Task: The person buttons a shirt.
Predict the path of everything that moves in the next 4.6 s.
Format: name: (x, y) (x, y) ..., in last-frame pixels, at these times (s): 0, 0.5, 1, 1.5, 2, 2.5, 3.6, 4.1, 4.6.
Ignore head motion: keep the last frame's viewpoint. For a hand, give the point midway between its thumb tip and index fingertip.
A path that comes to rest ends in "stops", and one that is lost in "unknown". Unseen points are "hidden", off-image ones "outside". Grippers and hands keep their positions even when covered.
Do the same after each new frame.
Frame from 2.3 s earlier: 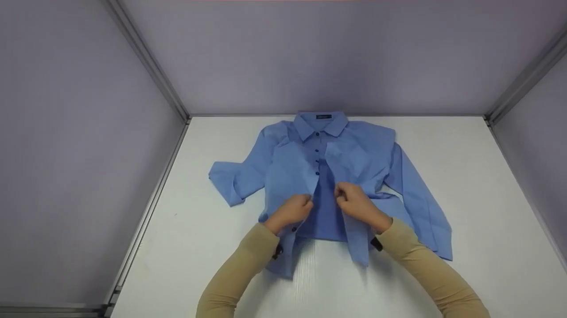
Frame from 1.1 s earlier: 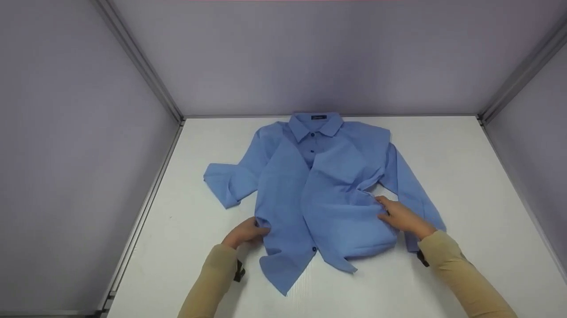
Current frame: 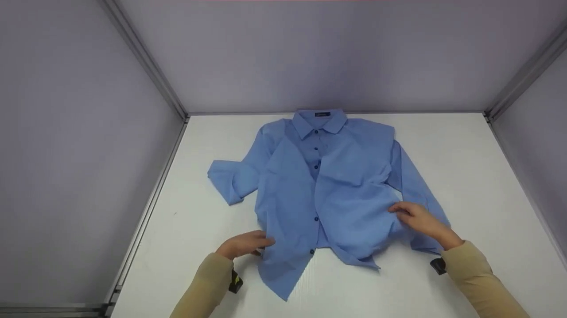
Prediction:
left hand: (272, 240) (265, 215) (261, 240) (265, 231) (262, 240) (267, 234) (253, 274) (298, 238) (322, 232)
right hand: (391, 213) (392, 210) (396, 234) (329, 215) (310, 202) (302, 215) (320, 204) (316, 208) (338, 190)

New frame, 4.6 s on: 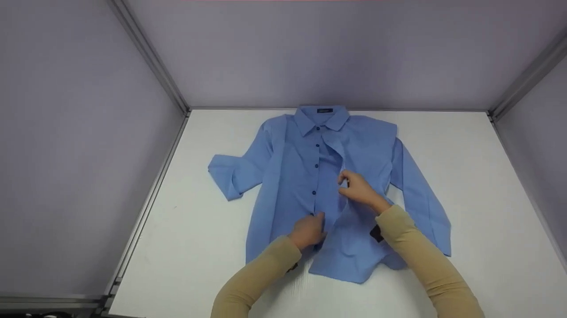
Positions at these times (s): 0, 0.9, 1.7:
left hand: (322, 228) (303, 232) (303, 230)
right hand: (339, 188) (321, 189) (347, 222)

